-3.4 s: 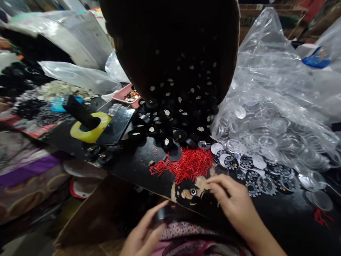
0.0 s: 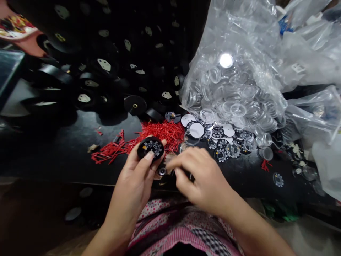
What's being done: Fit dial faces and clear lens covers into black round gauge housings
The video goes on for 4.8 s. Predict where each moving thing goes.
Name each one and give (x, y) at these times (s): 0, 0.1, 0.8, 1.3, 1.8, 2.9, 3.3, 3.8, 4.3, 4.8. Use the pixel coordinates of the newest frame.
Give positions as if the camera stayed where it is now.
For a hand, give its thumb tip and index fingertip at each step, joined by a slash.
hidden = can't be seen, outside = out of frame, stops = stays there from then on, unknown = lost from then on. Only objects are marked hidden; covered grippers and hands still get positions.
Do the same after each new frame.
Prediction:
black round gauge housing: (151, 149) (148, 151) (161, 157) (161, 152) (177, 155) (179, 158) (182, 162) (177, 157) (181, 160) (183, 172)
black printed dial face: (152, 149) (149, 151) (162, 158) (162, 152) (179, 157) (179, 158) (183, 162) (177, 157) (181, 161) hidden
clear round lens cover: hidden hidden hidden hidden hidden hidden hidden (196, 130) (182, 158) (183, 173)
left hand: (155, 149)/(153, 140) (151, 151)/(148, 142) (159, 158)/(160, 147) (163, 154)/(162, 140) (181, 161)/(180, 147) (182, 163)/(182, 148) (178, 163)/(182, 152) (171, 157)/(176, 148) (178, 158)/(183, 147) (186, 179)/(188, 160)
right hand: (178, 167)/(173, 161) (182, 159)/(179, 152) (178, 148)/(180, 150) (181, 159)/(183, 164) (186, 160)/(187, 167) (189, 164)/(187, 166) (189, 161)/(188, 168) (194, 142)/(196, 127) (193, 158)/(181, 145) (185, 152)/(187, 170)

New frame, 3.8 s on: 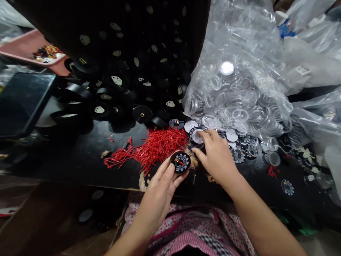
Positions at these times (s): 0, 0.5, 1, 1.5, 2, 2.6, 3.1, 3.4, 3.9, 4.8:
black round gauge housing: (180, 162) (184, 166) (186, 177) hidden hidden hidden hidden hidden hidden hidden
black round gauge housing: hidden hidden hidden (134, 135) (166, 154) (186, 173) (185, 168) (189, 167) (191, 171) (168, 179)
black printed dial face: hidden hidden hidden (226, 161) (226, 161) (229, 158) (207, 165) (191, 168) (193, 173) (167, 179)
clear round lens cover: (199, 135) (185, 164) (186, 178) hidden hidden hidden hidden hidden hidden hidden
left hand: (175, 162)/(180, 154) (181, 163)/(186, 153) (189, 184)/(191, 165) (132, 150)/(131, 127) (159, 159)/(151, 135) (179, 171)/(186, 164) (176, 161)/(187, 156) (185, 167)/(188, 156) (188, 170)/(192, 159) (173, 181)/(173, 169)
right hand: (197, 147)/(199, 132) (194, 164)/(183, 151) (186, 158)/(190, 175) (170, 175)/(165, 179) (172, 172)/(173, 152) (220, 168)/(221, 151) (212, 158)/(213, 159) (198, 162)/(200, 162) (198, 166)/(201, 168) (184, 171)/(179, 167)

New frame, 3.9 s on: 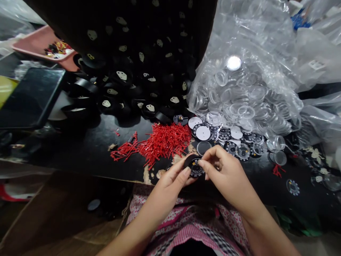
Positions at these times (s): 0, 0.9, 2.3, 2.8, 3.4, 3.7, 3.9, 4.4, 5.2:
black round gauge housing: (194, 166) (171, 173) (183, 156) (182, 164) (187, 159) (192, 161) (193, 161) (189, 163) hidden
black printed dial face: (196, 168) (170, 173) (183, 157) (186, 158) (190, 159) (196, 160) (197, 160) hidden hidden
red gauge needle: hidden hidden (185, 161) (188, 161) (191, 161) (193, 161) (195, 161) hidden hidden
clear round lens cover: hidden hidden hidden hidden hidden (233, 121) (238, 121) (188, 161) hidden
left hand: (190, 165)/(195, 154) (176, 175)/(176, 164) (187, 161)/(186, 150) (184, 169)/(185, 156) (185, 161)/(186, 150) (186, 162)/(188, 149) (187, 161)/(190, 151) (192, 160)/(193, 148) (115, 198)/(112, 181)
right hand: (201, 161)/(204, 164) (186, 167)/(181, 162) (192, 160)/(191, 166) (190, 167)/(197, 178) (194, 160)/(195, 166) (226, 127)/(227, 120) (235, 121)/(232, 116) (197, 157)/(188, 149) (186, 159)/(185, 168)

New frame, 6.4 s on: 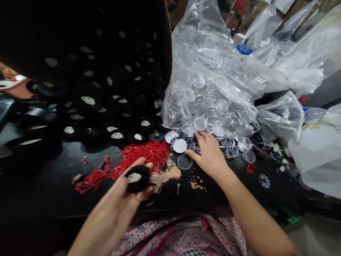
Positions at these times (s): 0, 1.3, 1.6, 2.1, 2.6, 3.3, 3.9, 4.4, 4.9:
black round gauge housing: (137, 178) (159, 178) (156, 176) (149, 180) (154, 186) (164, 185) (135, 197) (126, 187) (124, 179)
black printed dial face: hidden hidden (198, 160) (165, 177) (174, 178) (166, 189) (136, 198) (127, 187) (125, 178)
left hand: (127, 174)/(136, 163) (150, 172)/(160, 164) (148, 169)/(159, 161) (136, 176)/(155, 170) (141, 183)/(152, 171) (162, 189)/(166, 173) (140, 196)/(142, 182) (124, 188)/(131, 176) (127, 181)/(125, 163)
right hand: (185, 150)/(194, 133) (204, 167)/(205, 152) (196, 162)/(194, 153) (174, 179)/(169, 182) (177, 175)/(174, 166) (173, 181)/(162, 182) (153, 189)/(150, 185) (152, 173)/(157, 175) (154, 182)/(156, 187)

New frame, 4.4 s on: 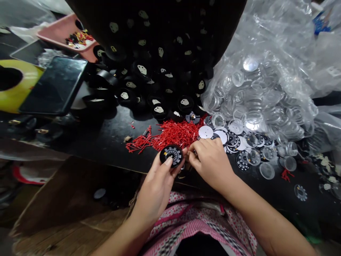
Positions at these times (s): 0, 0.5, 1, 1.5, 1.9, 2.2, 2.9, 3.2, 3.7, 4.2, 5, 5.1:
black round gauge housing: (171, 156) (171, 148) (195, 151) (192, 159) (194, 157) (195, 157) (201, 150) (201, 151) (203, 163) (112, 201) hidden hidden
black round gauge housing: hidden hidden hidden hidden hidden hidden hidden hidden hidden hidden (153, 134) (161, 153)
black printed dial face: (172, 156) (172, 148) (197, 152) (196, 155) (195, 157) (195, 158) (202, 151) (201, 152) hidden hidden hidden hidden
red gauge needle: hidden (194, 156) (197, 157) (197, 158) (196, 159) (198, 157) (201, 151) hidden hidden hidden hidden hidden
clear round lens cover: hidden hidden hidden hidden hidden hidden (238, 127) (204, 141) (203, 163) hidden hidden hidden
left hand: (170, 156)/(175, 148) (175, 150)/(171, 135) (197, 157)/(196, 145) (193, 164)/(195, 152) (196, 159)/(196, 148) (194, 156)/(195, 150) (196, 147)/(200, 145) (193, 146)/(201, 145) (207, 165)/(207, 147) (125, 194)/(122, 175) (159, 133)/(149, 127) (165, 148)/(160, 144)
right hand: (190, 150)/(192, 153) (199, 158)/(200, 163) (203, 158)/(201, 164) (199, 164)/(201, 174) (203, 162)/(200, 162) (203, 157)/(201, 163) (235, 128)/(236, 123) (210, 147)/(207, 139) (208, 140)/(207, 155) (198, 153)/(192, 159) (204, 150)/(204, 140) (210, 146)/(210, 142)

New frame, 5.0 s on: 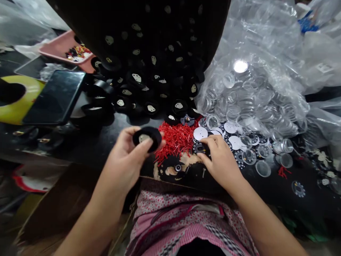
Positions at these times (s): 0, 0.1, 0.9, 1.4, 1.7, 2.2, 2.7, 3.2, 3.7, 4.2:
black round gauge housing: (147, 139) (156, 157) (177, 154) (192, 160) (194, 160) (183, 175) (166, 163) (165, 149) (185, 154) (190, 157)
black printed dial face: (199, 148) (202, 148) (199, 156) (196, 164) (198, 164) (183, 179) (167, 163) (166, 149) (187, 156) (192, 159)
red gauge needle: hidden hidden hidden hidden hidden hidden hidden (185, 159) (188, 159) (192, 161)
left hand: (153, 137)/(144, 132) (159, 151)/(155, 147) (169, 154)/(177, 145) (190, 164)/(192, 152) (192, 165)/(193, 153) (184, 181)/(184, 169) (165, 161)/(168, 155) (170, 152)/(171, 144) (187, 159)/(186, 150) (189, 159)/(189, 151)
right hand: (200, 152)/(199, 142) (205, 148)/(204, 143) (203, 152)/(201, 148) (199, 158)/(201, 157) (198, 158)/(202, 158) (192, 176)/(185, 168) (187, 155)/(190, 158) (187, 159)/(189, 162) (193, 159)/(193, 165) (194, 162)/(200, 173)

